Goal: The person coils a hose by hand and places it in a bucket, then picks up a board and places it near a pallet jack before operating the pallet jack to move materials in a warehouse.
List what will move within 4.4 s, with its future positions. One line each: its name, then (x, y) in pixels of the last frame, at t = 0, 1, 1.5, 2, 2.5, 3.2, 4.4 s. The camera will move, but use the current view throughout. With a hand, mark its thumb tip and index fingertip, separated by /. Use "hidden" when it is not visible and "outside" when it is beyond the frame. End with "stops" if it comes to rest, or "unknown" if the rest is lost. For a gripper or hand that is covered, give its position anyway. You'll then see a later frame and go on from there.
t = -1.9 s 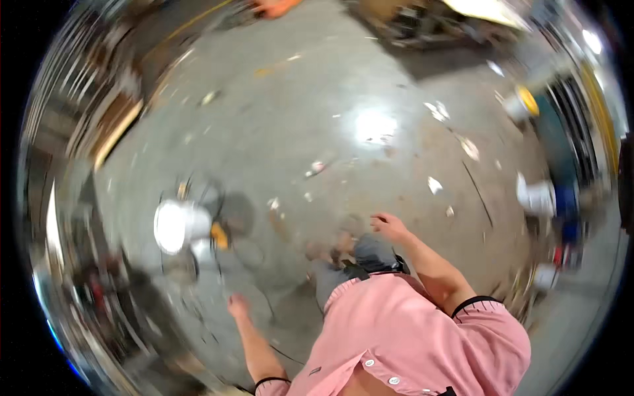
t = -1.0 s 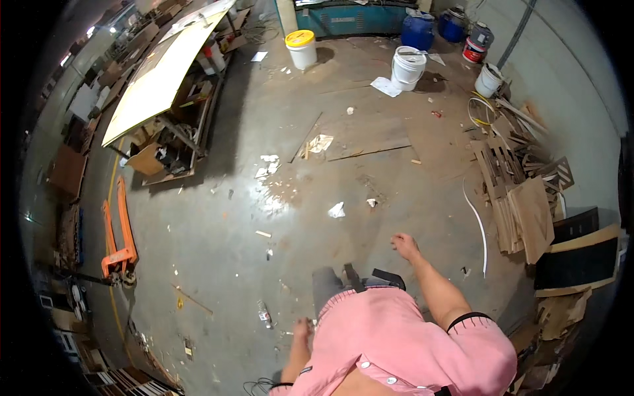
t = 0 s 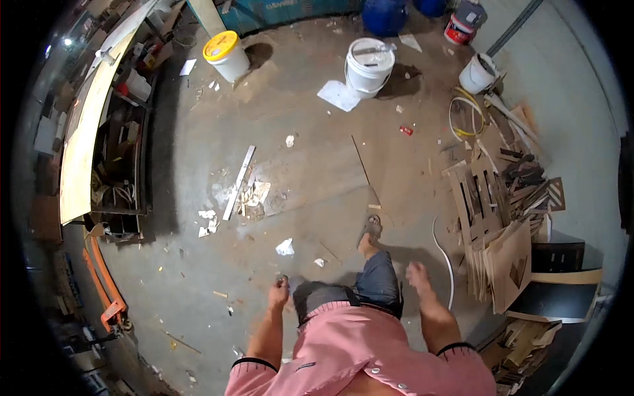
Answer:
thin brown wooden board: (305, 178) (311, 179) (290, 163) (275, 111) (258, 124) (183, 257) (183, 291)
left hand: (286, 279)/(288, 281) (351, 229)/(340, 228) (361, 232)/(352, 234) (310, 244)/(311, 249) (306, 264)/(312, 265) (207, 346)/(212, 344) (207, 299)/(207, 290)
right hand: (411, 265)/(409, 263) (363, 173)/(370, 172) (336, 166)/(342, 165) (314, 103)/(321, 101) (268, 127)/(265, 126) (192, 288)/(189, 273) (150, 274)/(153, 276)

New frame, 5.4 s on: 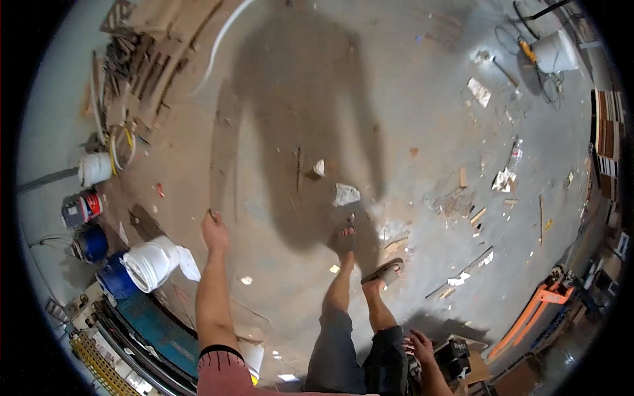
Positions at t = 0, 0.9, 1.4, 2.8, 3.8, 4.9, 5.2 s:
thin brown wooden board: (218, 183) (358, 167) (490, 227) (341, 4) (491, 29) (523, 63) (569, 106)
left hand: (217, 213)/(214, 212) (359, 208)/(358, 194) (487, 238)/(487, 231) (344, 30)/(339, 23) (482, 22)/(480, 19) (528, 76)/(530, 76) (561, 98)/(563, 102)
right hand: (412, 336)/(412, 331) (439, 323)/(437, 317) (474, 339)/(474, 335) (506, 229)/(498, 229) (560, 216)/(554, 218) (560, 137)/(552, 143) (555, 162)/(545, 166)

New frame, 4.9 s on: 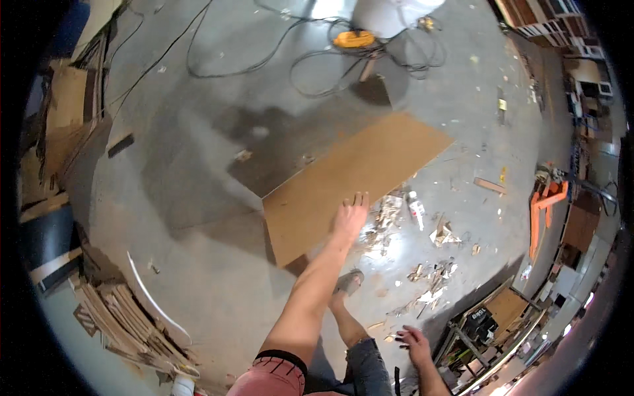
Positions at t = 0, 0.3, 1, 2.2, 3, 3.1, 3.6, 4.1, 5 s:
thin brown wooden board: (342, 180) (445, 201) (421, 331) (459, 173) (491, 202) (484, 232) (415, 336) (382, 318) (524, 202)
left hand: (357, 211)/(362, 195) (418, 237)/(428, 221) (413, 356)/(421, 353) (415, 112)/(413, 107) (432, 162)/(428, 152) (429, 180)/(425, 169) (479, 223)/(480, 209) (501, 224)/(500, 216) (500, 213)/(500, 208)
right hand: (406, 333)/(404, 326) (416, 331)/(412, 325) (400, 351)/(397, 347) (461, 168)/(456, 168) (493, 221)/(488, 220) (482, 253)/(478, 251) (412, 340)/(408, 342) (387, 328)/(382, 332) (517, 205)/(518, 205)

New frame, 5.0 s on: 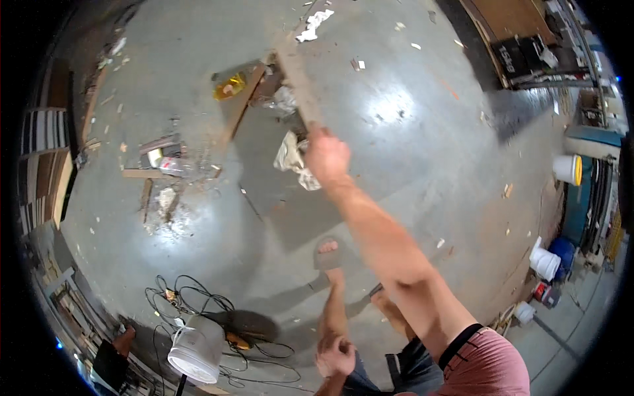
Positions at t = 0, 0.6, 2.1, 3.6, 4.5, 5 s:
thin brown wooden board: (302, 99) (362, 170) (401, 59) (408, 3) (131, 35) (160, 173)
left hand: (350, 343)/(344, 338) (357, 342)/(350, 338) (332, 297)/(329, 303) (245, 92)/(235, 92) (234, 92)/(244, 108) (224, 66)/(241, 77)
right hand: (316, 142)/(316, 127) (399, 205)/(398, 192) (427, 62)/(423, 56) (405, 20)/(408, 13) (149, 6)/(151, 5) (158, 150)/(160, 155)

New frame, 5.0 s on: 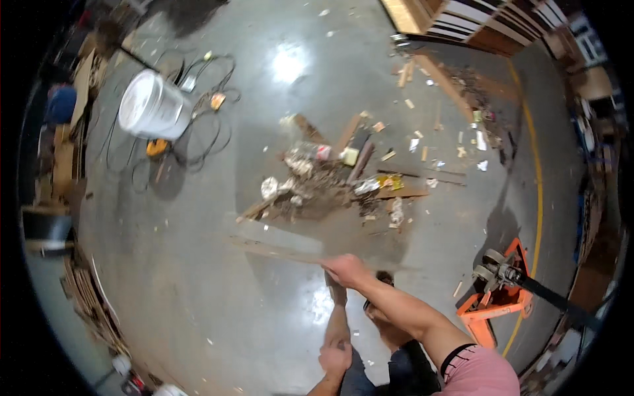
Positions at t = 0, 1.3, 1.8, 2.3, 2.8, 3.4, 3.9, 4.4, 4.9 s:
thin brown wooden board: (312, 255) (356, 157) (475, 127) (487, 232) (509, 286) (562, 221) (545, 172) (530, 89) (496, 74)
left hand: (347, 342)/(340, 339) (362, 326)/(355, 327) (377, 316)/(369, 319) (408, 300)/(393, 299) (415, 241)/(403, 244) (514, 62)/(502, 67) (455, 260)/(452, 263) (531, 286)/(524, 289) (540, 222)/(526, 225)
right hand: (328, 267)/(325, 263) (387, 157)/(395, 151) (492, 126)/(496, 127) (524, 266)/(522, 270) (521, 322)/(519, 326) (577, 249)/(577, 248) (572, 189)/(574, 187) (567, 106)/(563, 102) (554, 96)/(549, 88)

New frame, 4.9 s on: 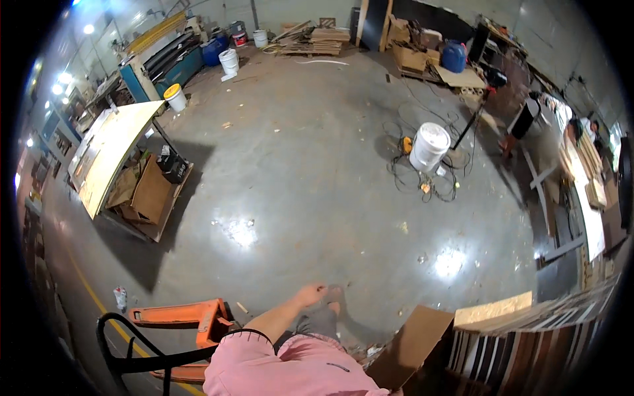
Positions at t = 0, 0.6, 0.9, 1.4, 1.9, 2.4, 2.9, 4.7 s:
thin brown wooden board: (411, 346) (432, 296) (437, 249) (371, 263) (374, 364) (374, 395) outside hidden
left hand: (326, 290)/(324, 288) (288, 275)/(287, 277) (321, 303)/(318, 305) (376, 287)/(365, 277) (378, 361)/(374, 360) outside (407, 367)/(408, 363) (101, 370)/(105, 374)
right hand: (391, 386)/(397, 385) (435, 325)/(437, 326) (443, 270)/(447, 272) (407, 258)/(404, 256) (373, 328)/(367, 329) (388, 278)/(385, 275) (364, 308)/(361, 304) (200, 249)/(201, 246)

